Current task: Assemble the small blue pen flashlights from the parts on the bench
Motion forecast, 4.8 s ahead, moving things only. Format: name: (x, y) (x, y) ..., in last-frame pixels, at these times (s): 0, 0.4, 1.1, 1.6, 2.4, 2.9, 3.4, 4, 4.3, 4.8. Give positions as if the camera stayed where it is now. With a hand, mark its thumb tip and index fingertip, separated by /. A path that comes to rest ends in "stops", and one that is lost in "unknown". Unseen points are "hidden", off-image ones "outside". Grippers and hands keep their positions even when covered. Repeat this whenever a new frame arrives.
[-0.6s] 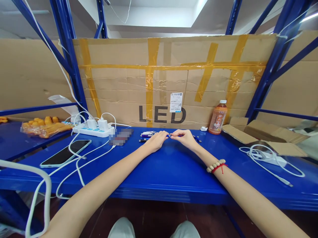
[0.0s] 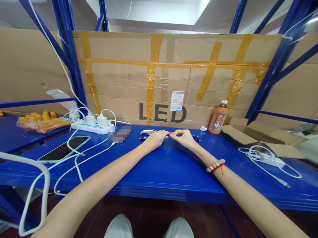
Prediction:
right hand: (170, 135)/(170, 137) (170, 132)/(171, 136) (170, 136)/(173, 141) (169, 140)/(173, 145) (170, 142)/(172, 145) (170, 143)/(170, 143) stops

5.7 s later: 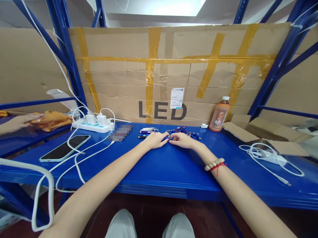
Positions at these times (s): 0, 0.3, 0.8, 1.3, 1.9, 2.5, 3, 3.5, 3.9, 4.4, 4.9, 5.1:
blue pen flashlight body: (166, 138) (165, 134) (167, 133) (169, 133) (168, 130) (170, 132) (169, 133) stops
left hand: (168, 140)/(169, 137) (167, 136)/(168, 133) (167, 134)/(171, 133) (169, 135)/(171, 135) (168, 133)/(170, 130) (170, 135)/(172, 133) (169, 135)/(171, 135) (169, 135)/(171, 135) (169, 136)/(169, 135) (169, 136)/(171, 133) (168, 136)/(169, 133) (167, 134)/(169, 132)
right hand: (169, 142)/(169, 141) (170, 137)/(168, 132) (171, 133)/(169, 132) (171, 136)/(172, 135) (170, 132)/(169, 131) (173, 135)/(171, 134) (172, 135)/(172, 135) (170, 134)/(173, 137) (170, 135)/(172, 137) (170, 134)/(172, 137) (169, 133)/(172, 138) (169, 133)/(169, 132)

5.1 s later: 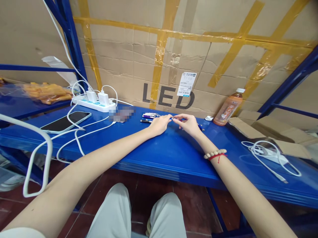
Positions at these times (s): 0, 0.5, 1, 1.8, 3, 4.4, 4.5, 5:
left hand: (171, 120)/(172, 119) (174, 125)/(175, 124) (174, 124)/(175, 124) (173, 122)/(175, 121) (173, 125)/(171, 127) stops
right hand: (173, 120)/(173, 119) (176, 125)/(178, 124) (175, 123)/(179, 125) (177, 118)/(176, 123) (173, 123)/(175, 130) stops

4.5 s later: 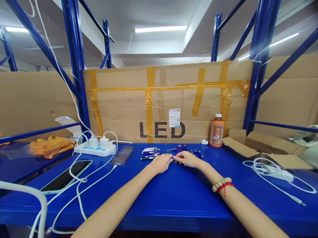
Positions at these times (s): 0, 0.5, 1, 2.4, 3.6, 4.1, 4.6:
left hand: (172, 160)/(172, 161) (172, 160)/(171, 162) (172, 160)/(172, 162) (171, 154)/(172, 157) (171, 156)/(172, 158) (172, 157)/(174, 157) (171, 156)/(173, 155)
right hand: (172, 157)/(176, 164) (172, 157)/(176, 164) (172, 157)/(176, 164) (174, 154)/(170, 150) (174, 155)/(172, 153) (174, 157)/(175, 157) (171, 154)/(174, 157)

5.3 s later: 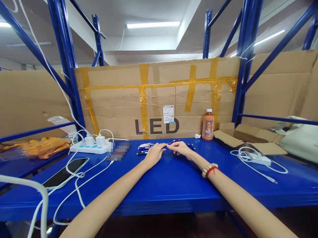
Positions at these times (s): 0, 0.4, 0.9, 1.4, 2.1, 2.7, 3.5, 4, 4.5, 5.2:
right hand: (167, 147)/(169, 149) (166, 145)/(164, 144) (167, 148)/(168, 149) (166, 148)/(168, 149) (167, 148)/(168, 150) (168, 152)/(169, 153) (167, 155)/(169, 154) (167, 155)/(168, 154) (177, 147)/(176, 146) (182, 147)/(180, 144)

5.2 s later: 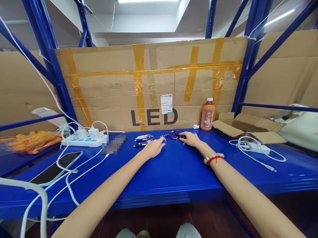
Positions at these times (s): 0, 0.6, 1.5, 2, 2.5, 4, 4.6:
blue pen flashlight body: (163, 142) (163, 143) (160, 139) (160, 136) (161, 137) (166, 139) (164, 138)
small blue flashlight end piece: hidden (181, 137) (169, 134) (164, 133) (164, 136) (168, 139) (166, 138)
left hand: (165, 144)/(166, 142) (165, 144)/(166, 143) (162, 140)/(163, 137) (161, 138)/(163, 136) (162, 138)/(164, 137) (166, 141)/(168, 142) (165, 141)/(166, 140)
right hand: (180, 138)/(178, 135) (181, 139)/(180, 137) (170, 134)/(168, 131) (163, 135)/(162, 132) (166, 139)/(163, 137) (168, 140)/(169, 141) (166, 137)/(168, 141)

